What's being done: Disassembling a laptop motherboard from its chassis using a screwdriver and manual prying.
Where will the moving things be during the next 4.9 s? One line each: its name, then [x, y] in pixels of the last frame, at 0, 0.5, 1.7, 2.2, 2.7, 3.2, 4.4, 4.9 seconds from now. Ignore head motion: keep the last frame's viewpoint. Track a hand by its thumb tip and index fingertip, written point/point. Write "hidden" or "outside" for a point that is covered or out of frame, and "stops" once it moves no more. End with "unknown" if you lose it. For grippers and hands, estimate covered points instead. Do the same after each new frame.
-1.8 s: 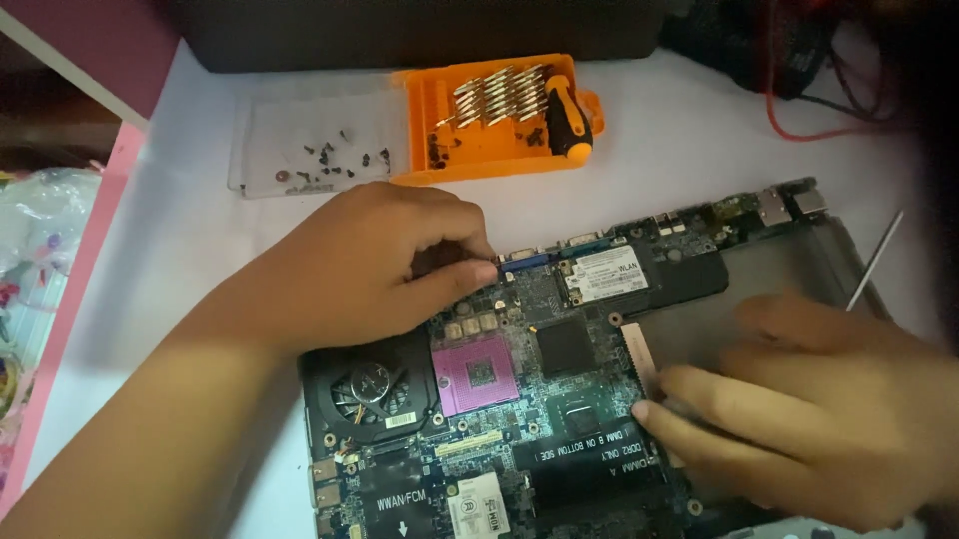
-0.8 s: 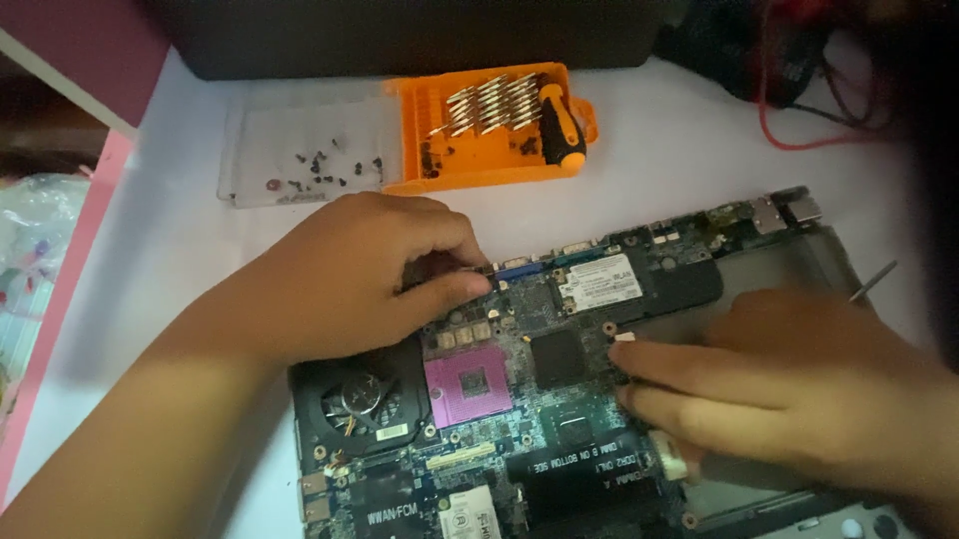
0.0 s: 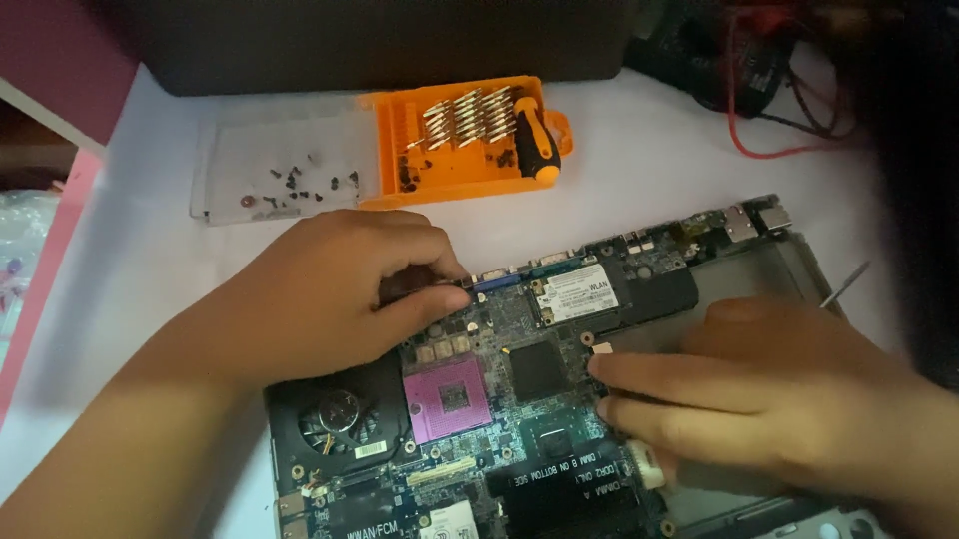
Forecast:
laptop chassis with motherboard: [590, 436] [585, 433] [587, 437] [593, 436] [598, 440] [592, 442] [590, 439] [605, 420]
blue-handled screwdriver: [812, 314] [773, 258] [792, 295] [893, 320] [830, 322] hidden hidden hidden
left hand: [460, 300]/[461, 296] [456, 298]/[450, 296] [460, 310]/[456, 297] [464, 312]/[453, 303] [469, 313]/[460, 304] [468, 322]/[458, 307] [447, 314]/[413, 321] [431, 322]/[403, 318]
right hand: [673, 411]/[611, 407] [703, 281]/[715, 191] [659, 345]/[660, 247] [684, 473]/[617, 372] [633, 457]/[613, 402] [722, 355]/[620, 374] [670, 471]/[610, 393] [682, 431]/[629, 371]

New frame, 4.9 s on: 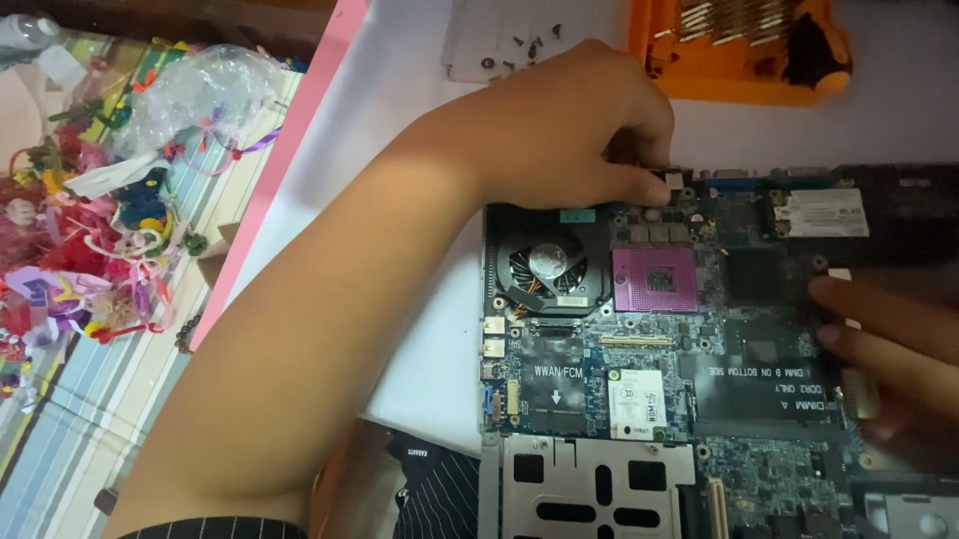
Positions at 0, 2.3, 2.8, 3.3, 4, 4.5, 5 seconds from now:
laptop chassis with motherboard: [803, 353] [755, 360] [780, 367] [785, 369] [768, 371] [750, 365] [743, 363]
blue-handled screwdriver: hidden hidden [613, 253] [602, 342] [550, 259] [582, 417] [552, 412]
left hand: [665, 198]/[633, 189] [581, 187]/[546, 175] [566, 197]/[559, 181] [556, 192]/[550, 180] [538, 194]/[531, 193] [540, 198]/[538, 188] [540, 198]/[546, 178]

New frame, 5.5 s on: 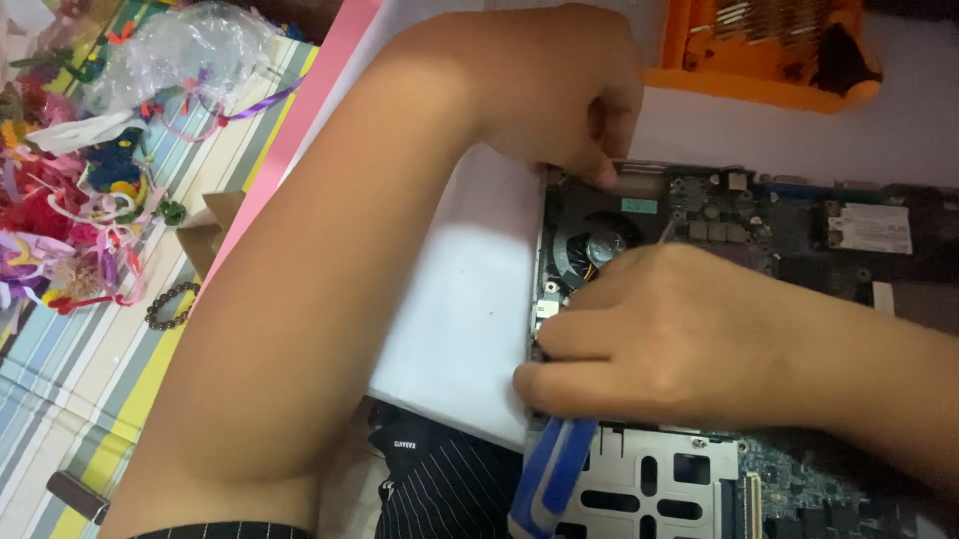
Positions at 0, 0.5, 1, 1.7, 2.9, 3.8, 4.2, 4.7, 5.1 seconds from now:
laptop chassis with motherboard: [827, 359] [838, 361] [824, 361] [823, 363] [827, 362] [815, 367] [810, 368] [811, 368] [828, 371]
blue-handled screwdriver: [572, 428] [576, 434] [577, 417] [586, 445] [567, 460] [634, 403] [584, 405] [573, 428] [702, 209]
right hand: [539, 372]/[534, 382] [552, 364]/[551, 385] [563, 359]/[524, 371] [551, 376]/[543, 381] [545, 384]/[552, 398] [586, 397]/[535, 385] [548, 366]/[508, 369] [542, 384]/[520, 384] [634, 294]/[625, 250]

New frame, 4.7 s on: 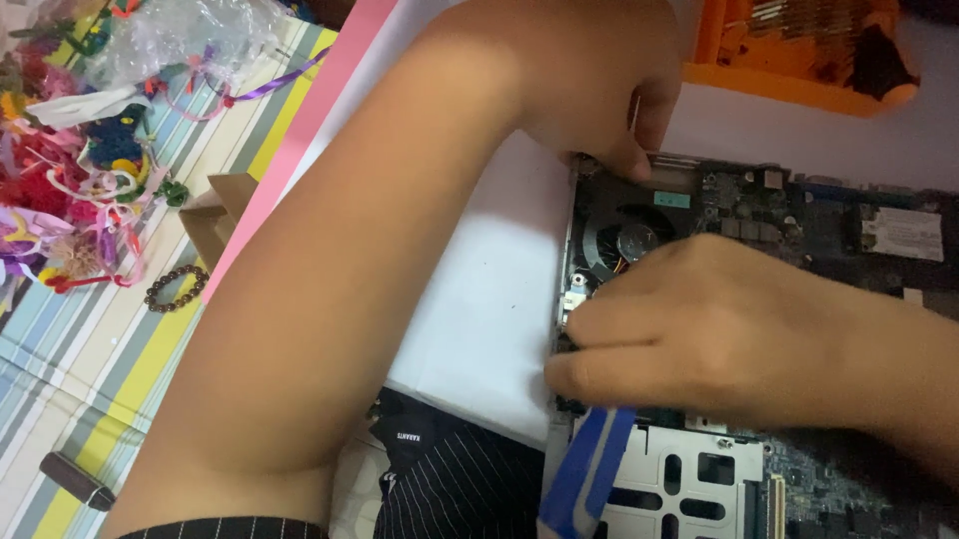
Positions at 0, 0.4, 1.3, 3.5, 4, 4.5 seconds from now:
laptop chassis with motherboard: [857, 365] [866, 370] [907, 365] [943, 365] outside outside
blue-handled screwdriver: [608, 419] [743, 201] [633, 444] outside outside outside
left hand: [635, 179]/[633, 154] [626, 171]/[632, 168] [643, 171]/[634, 159] [848, 497]/outside [895, 510]/outside outside
right hand: [577, 374]/[552, 373] [666, 287]/[658, 241] [593, 367]/[601, 380] outside outside outside

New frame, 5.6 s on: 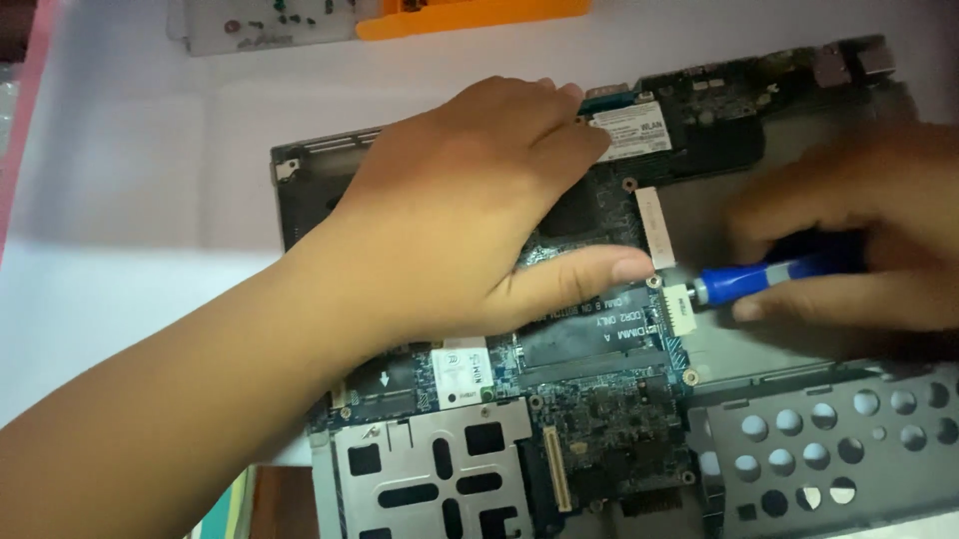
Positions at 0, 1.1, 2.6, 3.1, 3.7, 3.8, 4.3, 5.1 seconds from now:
laptop chassis with motherboard: [622, 284] [640, 315] [713, 369] [628, 300] [663, 265] [702, 299] [500, 334] hidden
blue-handled screwdriver: [727, 284] [730, 259] [869, 265] outside outside outside hidden hidden
left hand: [640, 271]/[587, 157] [574, 515]/[568, 236] outside [311, 228]/[259, 148] [464, 99]/[439, 117] [477, 129]/[365, 202] [115, 312]/[195, 363] unknown
right hand: [732, 320]/[736, 287] [731, 289]/[772, 281] [886, 309]/outside [958, 168]/outside outside outside outside unknown

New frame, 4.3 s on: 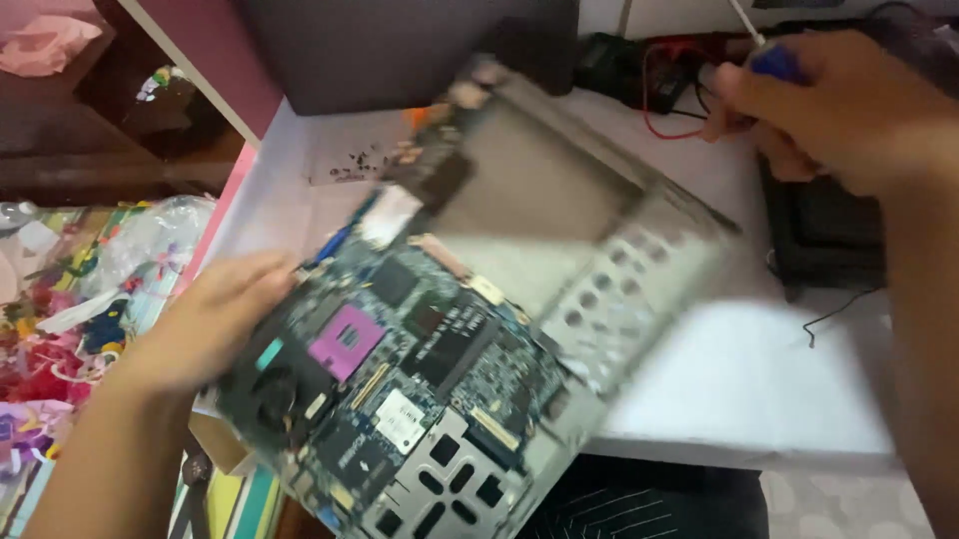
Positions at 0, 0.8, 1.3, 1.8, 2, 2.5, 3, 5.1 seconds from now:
laptop chassis with motherboard: [457, 307] [470, 257] [420, 317] [466, 329] [474, 336] [469, 317] [436, 298] [339, 201]
blue-handled screwdriver: [770, 57] [722, 72] [674, 133] [655, 159] [647, 160] [646, 170] [654, 173] hidden
left hand: [293, 270]/[310, 308] [298, 412]/[382, 344] [312, 426]/[360, 410] [416, 464]/[396, 515] [410, 480]/[438, 441] outside [354, 383]/[370, 355] [281, 301]/[158, 277]
right hand: [718, 73]/[723, 130] [646, 160]/[707, 109] [631, 191]/[678, 176] [624, 218]/[667, 217] [620, 217]/[655, 223] [610, 213]/[668, 204] [614, 214]/[628, 192] unknown

